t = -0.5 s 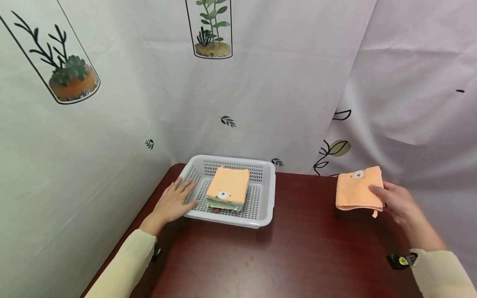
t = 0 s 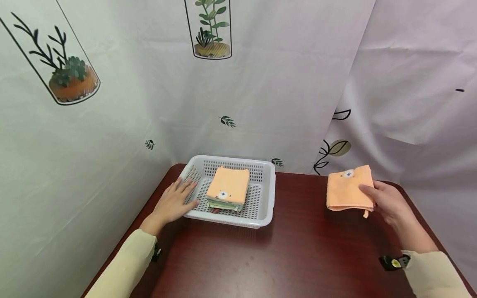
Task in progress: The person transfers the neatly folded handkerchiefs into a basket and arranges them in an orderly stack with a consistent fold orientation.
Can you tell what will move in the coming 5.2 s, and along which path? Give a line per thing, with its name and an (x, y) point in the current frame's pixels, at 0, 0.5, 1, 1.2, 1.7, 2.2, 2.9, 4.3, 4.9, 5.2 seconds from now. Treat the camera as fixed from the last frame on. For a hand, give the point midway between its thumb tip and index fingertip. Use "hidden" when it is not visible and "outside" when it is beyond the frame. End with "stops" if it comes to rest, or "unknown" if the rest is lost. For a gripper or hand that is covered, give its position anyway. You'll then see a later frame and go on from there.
folded orange bear handkerchief: (350, 190) (341, 189) (332, 188) (327, 188) (317, 187) (307, 185) (292, 182) (272, 179) (259, 177) (252, 175)
right hand: (361, 185) (349, 185) (340, 184) (336, 184) (326, 182) (318, 180) (302, 177) (280, 175) (266, 172) (259, 169)

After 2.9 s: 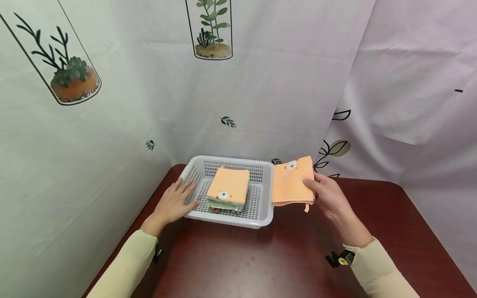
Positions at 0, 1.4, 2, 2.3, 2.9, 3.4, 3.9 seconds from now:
folded orange bear handkerchief: (293, 182) (272, 179) (260, 177) (253, 175) (243, 175) (233, 175) (228, 176)
right hand: (303, 177) (281, 175) (267, 172) (260, 169) (249, 169) (238, 168) (233, 169)

